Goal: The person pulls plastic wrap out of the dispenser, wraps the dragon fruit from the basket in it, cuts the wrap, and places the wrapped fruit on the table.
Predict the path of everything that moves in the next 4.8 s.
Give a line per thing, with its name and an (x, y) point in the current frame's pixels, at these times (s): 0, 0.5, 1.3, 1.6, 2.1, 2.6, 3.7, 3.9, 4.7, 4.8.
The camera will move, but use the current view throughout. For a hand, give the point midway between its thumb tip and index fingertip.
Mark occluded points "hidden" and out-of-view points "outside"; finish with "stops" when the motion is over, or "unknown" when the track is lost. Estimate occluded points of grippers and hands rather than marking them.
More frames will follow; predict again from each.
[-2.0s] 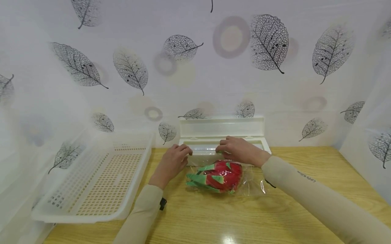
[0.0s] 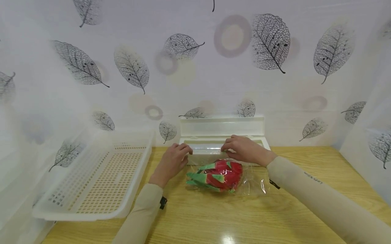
left hand: (189, 156) (190, 153) (200, 156) stops
right hand: (224, 154) (223, 153) (223, 153) (223, 154) (225, 154) (228, 153) (233, 153) (234, 153) stops

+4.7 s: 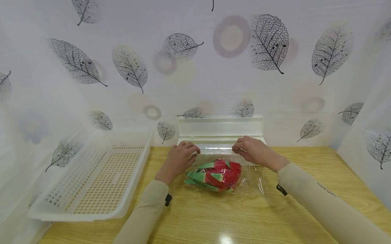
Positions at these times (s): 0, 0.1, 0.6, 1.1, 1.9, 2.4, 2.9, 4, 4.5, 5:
right hand: (234, 153) (235, 153) (236, 153) (237, 152) (242, 154) (242, 154) (243, 154) stops

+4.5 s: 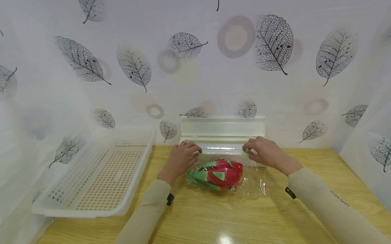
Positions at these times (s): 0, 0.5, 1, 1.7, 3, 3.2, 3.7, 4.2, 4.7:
small green cutter slider: (248, 150) (249, 151) (249, 151) (251, 151) (254, 151) stops
right hand: (247, 154) (248, 154) (248, 154) (250, 154) (253, 154) stops

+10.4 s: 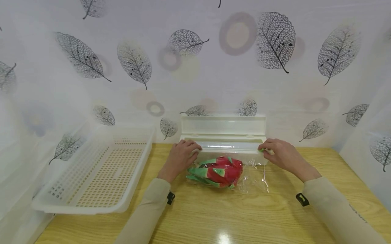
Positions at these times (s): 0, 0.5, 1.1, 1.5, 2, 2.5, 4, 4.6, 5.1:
left hand: (200, 152) (200, 152) (200, 153) (200, 153) (200, 153) (200, 152) (198, 155) (201, 154) (203, 168)
right hand: (262, 153) (262, 152) (262, 152) (262, 152) (262, 152) (263, 153) (269, 152) (259, 171) (247, 181)

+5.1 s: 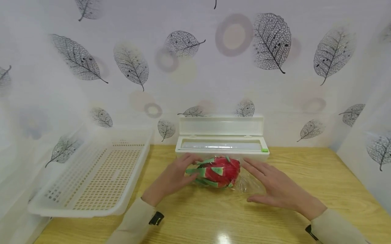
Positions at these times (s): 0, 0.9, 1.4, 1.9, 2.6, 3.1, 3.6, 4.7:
right hand: (245, 182) (235, 175) (241, 159) (228, 153) (230, 157) (238, 157) (237, 175) (240, 178)

